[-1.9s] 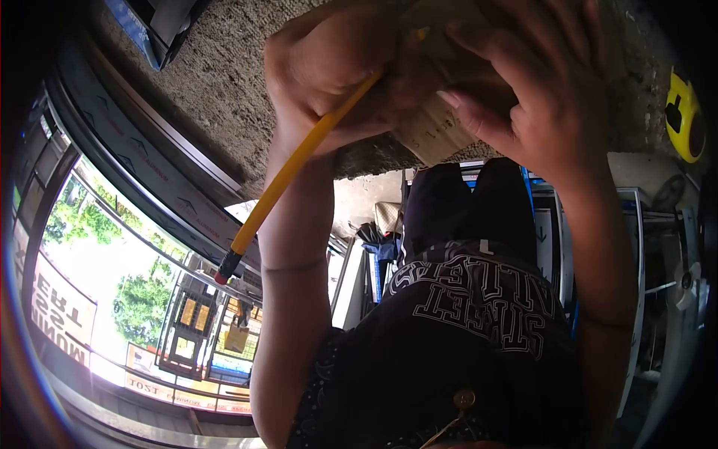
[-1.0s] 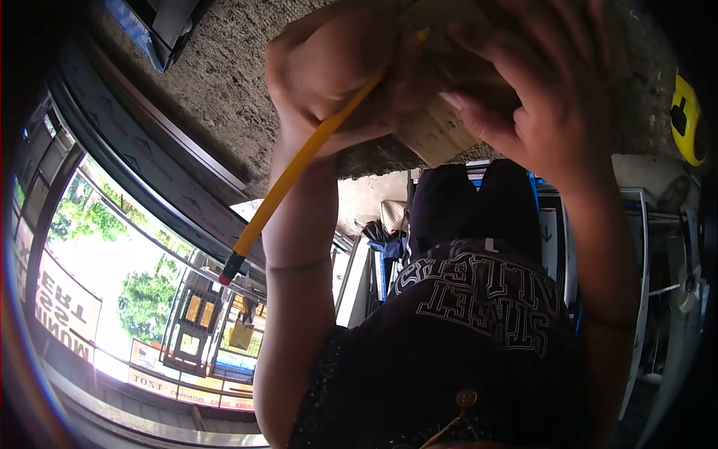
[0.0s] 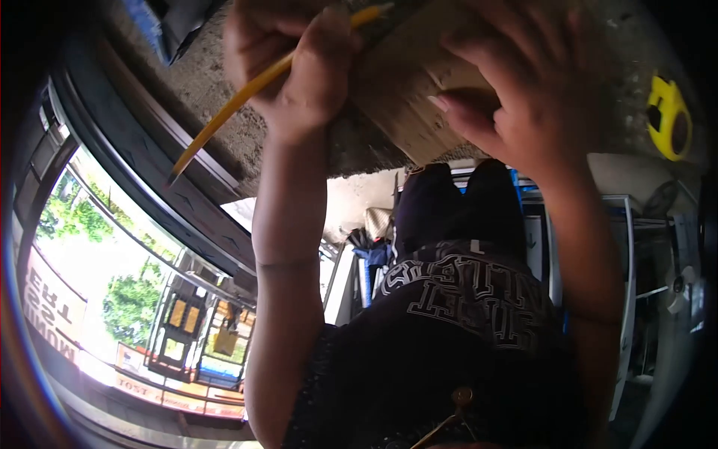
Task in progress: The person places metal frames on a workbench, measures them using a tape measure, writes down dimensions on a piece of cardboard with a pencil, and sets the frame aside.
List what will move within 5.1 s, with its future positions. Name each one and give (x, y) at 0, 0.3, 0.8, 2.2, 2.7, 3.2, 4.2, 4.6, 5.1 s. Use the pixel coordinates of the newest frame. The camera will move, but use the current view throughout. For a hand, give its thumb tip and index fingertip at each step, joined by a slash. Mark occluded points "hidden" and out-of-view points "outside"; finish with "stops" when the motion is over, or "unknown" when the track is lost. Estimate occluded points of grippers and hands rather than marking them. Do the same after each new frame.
yellow pencil: (260, 82) (258, 208) (326, 219) (391, 161) (389, 160) (384, 164) outside (598, 17) (669, 177)
yellow tape measure: (669, 118) (669, 118) (680, 120) hidden hidden hidden (683, 152) hidden (696, 261)
left hand: (333, 20)/(300, 26) (245, 154)/(258, 145) (351, 200)/(316, 176) (404, 77)/(392, 105) (407, 76)/(392, 104) (399, 74)/(388, 102) outside (623, 107)/(605, 4) unknown
right hand: (456, 106)/(472, 63) (402, 134)/(399, 62) (630, 153)/(672, 146) (535, 68)/outside stops

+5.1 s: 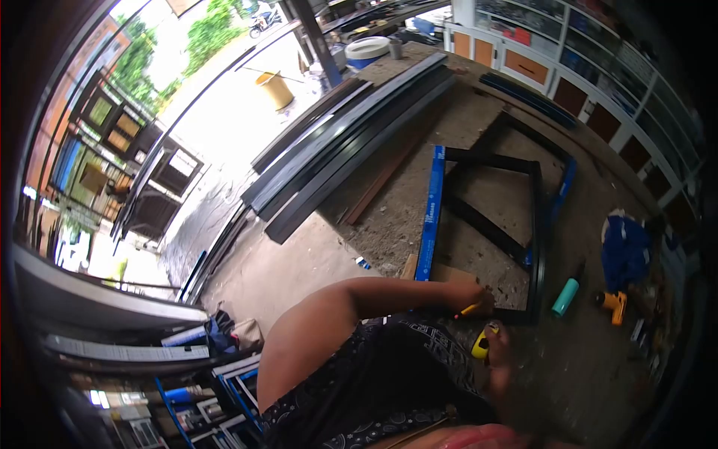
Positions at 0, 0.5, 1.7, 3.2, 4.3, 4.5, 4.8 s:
yellow pencil: (472, 306) (471, 243) (514, 157) (513, 154) (517, 160) (518, 163) (494, 218)
yellow tape measure: (485, 342) (504, 338) (524, 314) (501, 353) stops
black metal frame with blue tape: (485, 230) (476, 242) stops
left hand: (481, 318)/(487, 309) (495, 247)/(498, 246) (528, 165)/(523, 162) (524, 164)/(519, 162) (526, 168)/(521, 164) (528, 169)/(521, 164) (515, 211)/(514, 215)
right hand: (487, 330)/(488, 323) (500, 319)/(499, 319) (523, 297)/(512, 305) (523, 323)/(507, 334) (522, 324)/(506, 337) (520, 324)/(505, 337) (527, 327)/(502, 337)

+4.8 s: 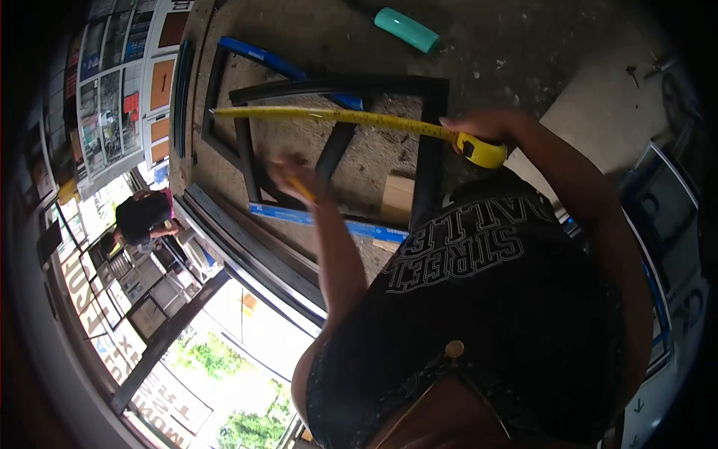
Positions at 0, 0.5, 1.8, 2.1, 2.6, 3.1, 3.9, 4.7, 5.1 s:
yellow pencil: (298, 186) (410, 211) (343, 247) (364, 249) (368, 240) (372, 242) (348, 271) (364, 253) (362, 256)
piece of brown cardboard: (397, 204) (397, 204) (408, 213) (403, 222) stops
yellow tape measure: (481, 150) (519, 108) (508, 80) stops
black metal frame with blue tape: (342, 159) (339, 146) (302, 232) stops
left hand: (282, 160)/(290, 153) (414, 192)/(399, 186) (351, 253)/(340, 248) (371, 247)/(365, 245) (379, 232)/(376, 230) (380, 230)/(380, 229) (339, 259)/(347, 252) (373, 231)/(367, 235) (373, 231)/(369, 236)
right hand: (440, 120)/(456, 149) (503, 65)/(494, 68) (409, 226)/(400, 201) (389, 234)/(375, 213) (392, 232)/(378, 207) (394, 228)/(378, 203) (398, 240)/(383, 222) (397, 224)/(389, 207) (395, 221)/(389, 205)

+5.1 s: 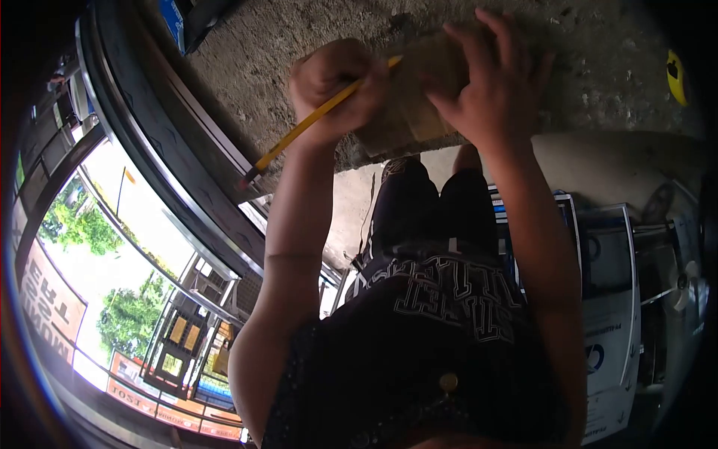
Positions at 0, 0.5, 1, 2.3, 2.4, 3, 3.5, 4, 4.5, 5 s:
yellow pencil: (317, 113) (336, 121) (332, 120) (315, 105) (319, 105) (327, 114) (332, 117) (322, 84) (320, 106) (323, 105)
left hand: (379, 66)/(363, 70) (392, 71)/(376, 74) (393, 73)/(377, 75) (386, 62)/(371, 69) (390, 57)/(374, 67) (388, 68)/(375, 71) (388, 69)/(378, 74) (389, 52)/(370, 44) (388, 57)/(379, 59) (398, 57)/(383, 59)

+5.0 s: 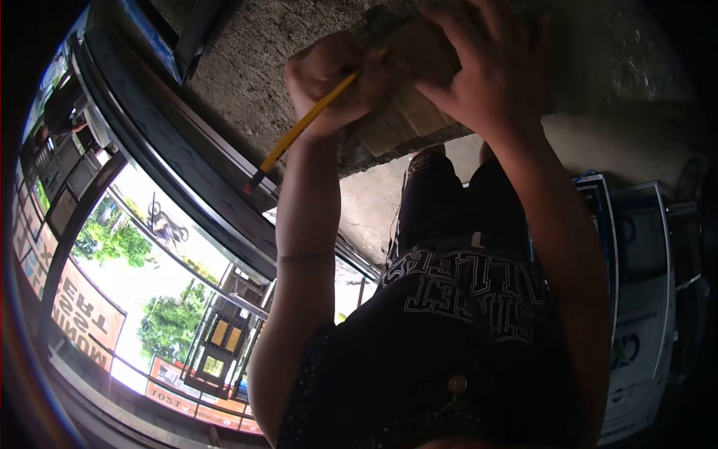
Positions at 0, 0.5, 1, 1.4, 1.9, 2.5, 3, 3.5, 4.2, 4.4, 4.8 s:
yellow pencil: (310, 116) (310, 116) (303, 110) (315, 107) (314, 110) (315, 111) (311, 107) (310, 95) (323, 110) (321, 112) (317, 98)
left hand: (378, 54)/(361, 59) (379, 55)/(362, 61) (372, 48)/(357, 52) (383, 45)/(364, 49) (379, 44)/(368, 52) (382, 47)/(368, 55) (381, 50)/(367, 52) (379, 55)/(364, 55) (392, 55)/(376, 55) (393, 56)/(376, 57) (364, 45)/(346, 49)
right hand: (425, 69)/(442, 19) (425, 65)/(441, 18) (430, 74)/(438, 45) (427, 74)/(436, 63) (423, 77)/(433, 63) (423, 77)/(433, 63) (420, 72)/(432, 61) (426, 72)/(436, 59) (429, 70)/(440, 52) (425, 71)/(439, 53) (427, 69)/(438, 48)

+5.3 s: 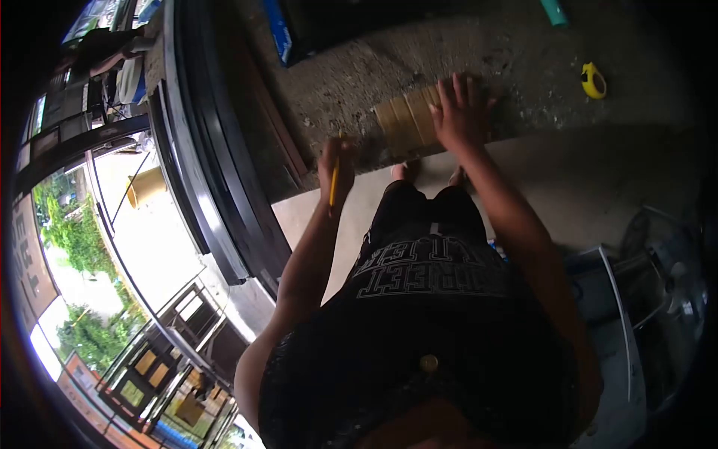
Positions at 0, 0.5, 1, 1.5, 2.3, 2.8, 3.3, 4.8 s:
yellow pencil: (334, 180) (332, 188) (352, 153) (372, 172) (360, 38) (412, 4) hidden hidden
piece of brown cardboard: (426, 117) (428, 115) (425, 109) (431, 103) stops
black metal frame with blue tape: (353, 20) (353, 20) (353, 20) (353, 20) outside outside hidden hidden
left hand: (345, 141)/(349, 142) (341, 158)/(342, 154) (365, 135)/(357, 132) (364, 155)/(356, 159) (361, 39)/(349, 17) outside unknown
right hand: (428, 109)/(438, 82) (441, 114)/(459, 100) (471, 108)/(476, 94) (575, 81)/(593, 68) (609, 138)/(619, 133) (558, 227)/(557, 225) unknown

